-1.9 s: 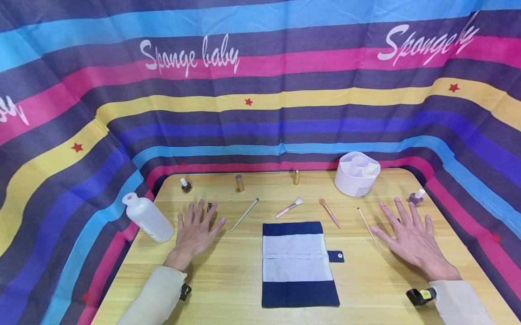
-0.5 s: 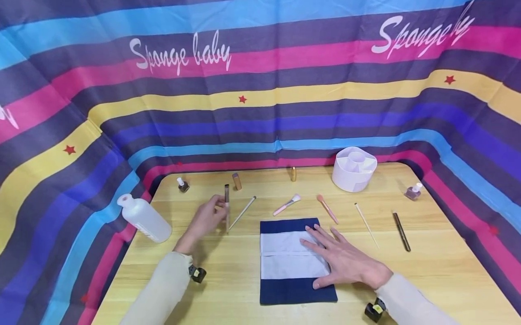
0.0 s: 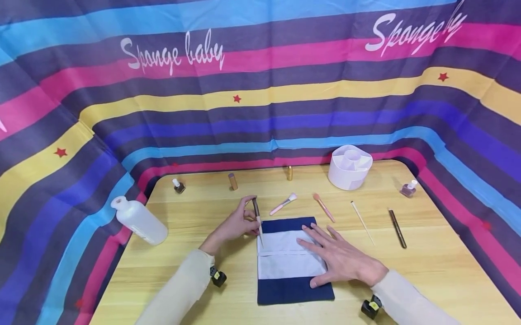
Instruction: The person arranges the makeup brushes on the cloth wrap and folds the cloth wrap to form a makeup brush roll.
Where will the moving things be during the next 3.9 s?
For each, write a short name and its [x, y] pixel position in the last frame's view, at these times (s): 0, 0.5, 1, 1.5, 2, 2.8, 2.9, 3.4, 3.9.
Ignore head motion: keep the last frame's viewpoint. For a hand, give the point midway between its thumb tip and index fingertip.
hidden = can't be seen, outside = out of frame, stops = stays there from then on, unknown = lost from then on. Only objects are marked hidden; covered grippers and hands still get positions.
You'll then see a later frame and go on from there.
angled brown-bristled brush with cream handle: [259, 222] [267, 260] stops
slim white brush with dark tip: [238, 213] [238, 213] [241, 209] [253, 198] [273, 227] [281, 258] stops
pink brush with white bristles: [283, 204] [283, 204] [283, 204] [283, 204] [283, 204] [283, 203] [283, 204] [286, 203] [287, 230]
left hand: [256, 212] [265, 245] [244, 207] [253, 195] [273, 212] [282, 213] [284, 208] [291, 204] [286, 226]

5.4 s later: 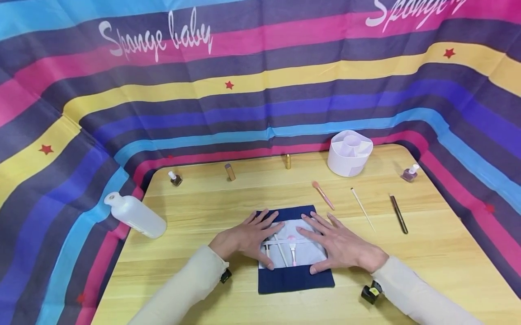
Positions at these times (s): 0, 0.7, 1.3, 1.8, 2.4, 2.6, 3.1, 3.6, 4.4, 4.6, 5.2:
rose-gold makeup brush: [323, 196] [323, 195] [303, 202] [301, 221] [304, 249] stops
thin white detail brush: [362, 209] [362, 209] [362, 209] [362, 209] [362, 209] [362, 209] [362, 209] [363, 209] [340, 209] [328, 214] [310, 215]
right hand: [303, 249] [322, 198] [303, 198] [299, 216] [297, 235] [298, 243] [319, 211] [357, 197] [333, 206] [322, 201] [311, 198]

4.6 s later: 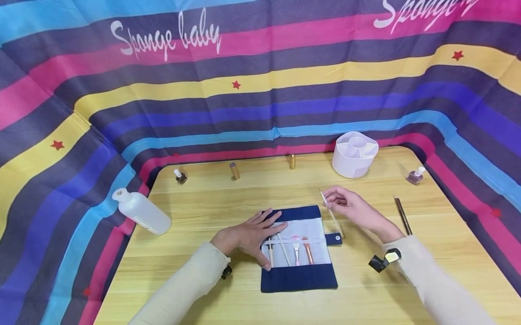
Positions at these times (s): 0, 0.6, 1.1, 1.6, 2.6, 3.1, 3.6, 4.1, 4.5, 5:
navy and white cloth brush wrap: [297, 248] [297, 248] [297, 248] [296, 248] [296, 248] hidden hidden hidden [296, 247] [289, 228]
thin white detail brush: [332, 214] [315, 214] [313, 241] [287, 208] stops
black-handled makeup brush: [403, 216] [403, 216] [403, 216] [403, 216] [377, 210] [325, 209] [319, 242] [320, 246] [290, 203] [290, 203]
right hand: [327, 201] [315, 198] [308, 226] [344, 206] [371, 199] [329, 195] [315, 226] [312, 237] [309, 253] [316, 222]

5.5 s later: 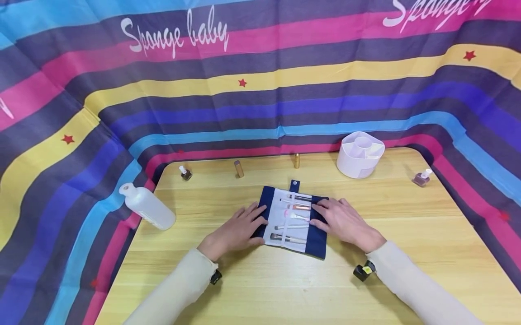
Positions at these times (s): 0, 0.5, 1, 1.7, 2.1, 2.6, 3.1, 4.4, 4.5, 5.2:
left hand: [266, 234] [268, 240] [271, 246] [267, 226] [270, 223] [273, 232] [272, 234] [269, 213] [270, 212] [288, 198]
right hand: [313, 216] [313, 232] [317, 244] [316, 219] [316, 219] [314, 229] [319, 223] [318, 210] [316, 210] [302, 209]

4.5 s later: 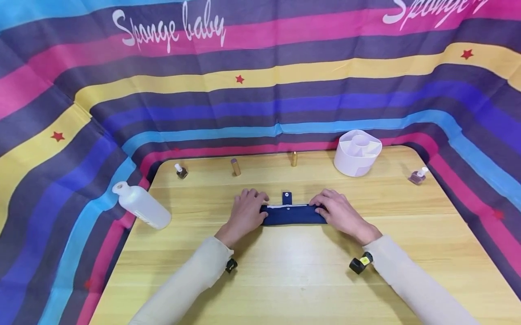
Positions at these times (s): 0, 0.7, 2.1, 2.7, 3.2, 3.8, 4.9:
left hand: [268, 211] [286, 197] [290, 219] stops
right hand: [314, 209] [299, 208] [297, 216] [296, 217] stops

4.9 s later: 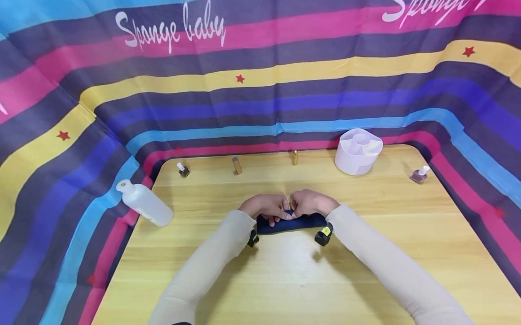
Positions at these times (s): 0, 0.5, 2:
left hand: [287, 217] [289, 215] [268, 220]
right hand: [294, 216] [296, 218] [319, 220]

